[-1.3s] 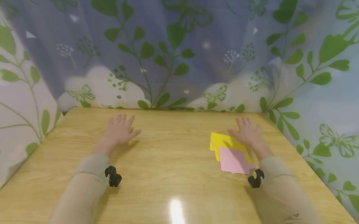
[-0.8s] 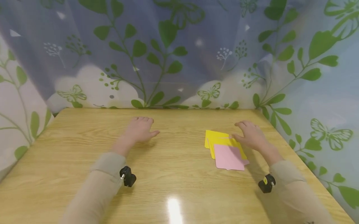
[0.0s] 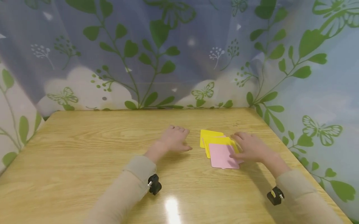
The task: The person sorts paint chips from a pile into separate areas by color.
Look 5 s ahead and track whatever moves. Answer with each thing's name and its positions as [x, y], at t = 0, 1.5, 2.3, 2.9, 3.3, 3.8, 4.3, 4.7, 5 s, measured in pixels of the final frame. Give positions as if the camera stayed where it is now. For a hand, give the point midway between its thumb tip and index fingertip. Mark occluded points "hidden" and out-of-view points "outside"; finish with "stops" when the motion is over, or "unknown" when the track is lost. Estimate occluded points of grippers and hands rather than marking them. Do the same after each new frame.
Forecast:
pink paint chip: [223, 156] [224, 156] [217, 149] [194, 138] [178, 135] [170, 135] [169, 136] [173, 135] [173, 135]
left hand: [190, 138] [217, 154] [207, 149] [185, 141] [171, 137] [166, 135] [167, 136] [168, 133] [172, 132]
right hand: [228, 144] [226, 154] [219, 149] [198, 139] [184, 136] [175, 134] [174, 136] [175, 132] [184, 129]

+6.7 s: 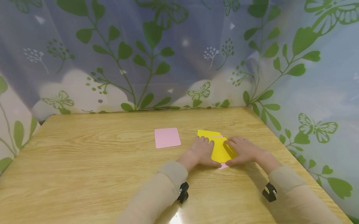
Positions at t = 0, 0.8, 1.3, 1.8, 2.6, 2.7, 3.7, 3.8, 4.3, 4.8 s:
yellow paint chip: [221, 151] [221, 150] [218, 148] [204, 147] [182, 160] [180, 163] [169, 166] stops
left hand: [214, 153] [216, 150] [212, 148] [199, 148] [177, 161] [174, 164] [165, 166] [165, 166] [172, 159] [189, 152]
right hand: [223, 151] [221, 150] [218, 147] [208, 147] [188, 159] [186, 161] [175, 164] [175, 164] [183, 156] [203, 147]

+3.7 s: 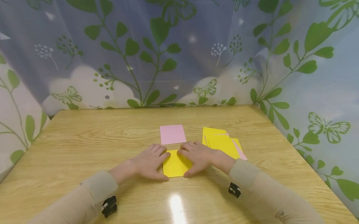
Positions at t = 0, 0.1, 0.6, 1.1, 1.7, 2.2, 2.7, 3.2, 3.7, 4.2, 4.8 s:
yellow paint chip: [223, 146] [223, 146] [223, 146] [223, 146] [223, 146] [223, 148] [223, 148] [223, 148] [222, 146] [218, 145] [203, 145]
left hand: [171, 163] [171, 163] [177, 156] [194, 149] [210, 146] [214, 151] [216, 150] [217, 149] [216, 147] [213, 145] [197, 145]
right hand: [181, 161] [181, 161] [188, 153] [209, 145] [223, 145] [225, 148] [224, 147] [224, 147] [220, 147] [219, 145] [207, 146]

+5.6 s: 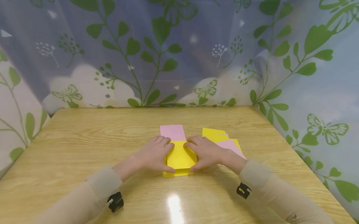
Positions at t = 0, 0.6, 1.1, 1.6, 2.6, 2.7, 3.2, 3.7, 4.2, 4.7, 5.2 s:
yellow paint chip: [181, 155] [178, 161] stops
left hand: [174, 156] [172, 161] [173, 161] [175, 159] [208, 150] [212, 151] [222, 154] [222, 153] [221, 152] stops
right hand: [186, 156] [185, 160] [184, 160] [184, 157] [223, 147] [226, 148] stops

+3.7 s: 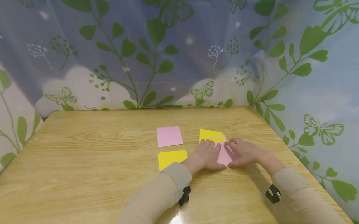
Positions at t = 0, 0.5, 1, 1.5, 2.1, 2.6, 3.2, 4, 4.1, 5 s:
pink paint chip: [224, 154] [224, 153] [223, 152] [225, 151] [219, 146] [200, 144] [179, 138] [168, 135] stops
left hand: [220, 154] [219, 154] [218, 153] [218, 152] [208, 148] [193, 147] [175, 139] [165, 134] stops
right hand: [224, 152] [224, 152] [223, 151] [224, 150] [220, 147] [206, 144] [187, 137] [175, 134] [175, 135] [171, 136]

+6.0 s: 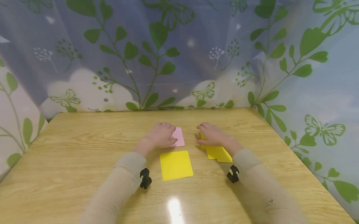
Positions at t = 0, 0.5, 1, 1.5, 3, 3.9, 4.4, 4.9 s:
yellow paint chip: [224, 156] [224, 156] [224, 156] [229, 151] [230, 148] [212, 143] [196, 147] [183, 155]
left hand: [176, 134] [189, 137] [202, 141] [215, 148] [220, 147] [204, 141] [189, 148] [177, 158]
right hand: [196, 133] [213, 136] [227, 143] [227, 148] [227, 148] [214, 145] [201, 148] [188, 157]

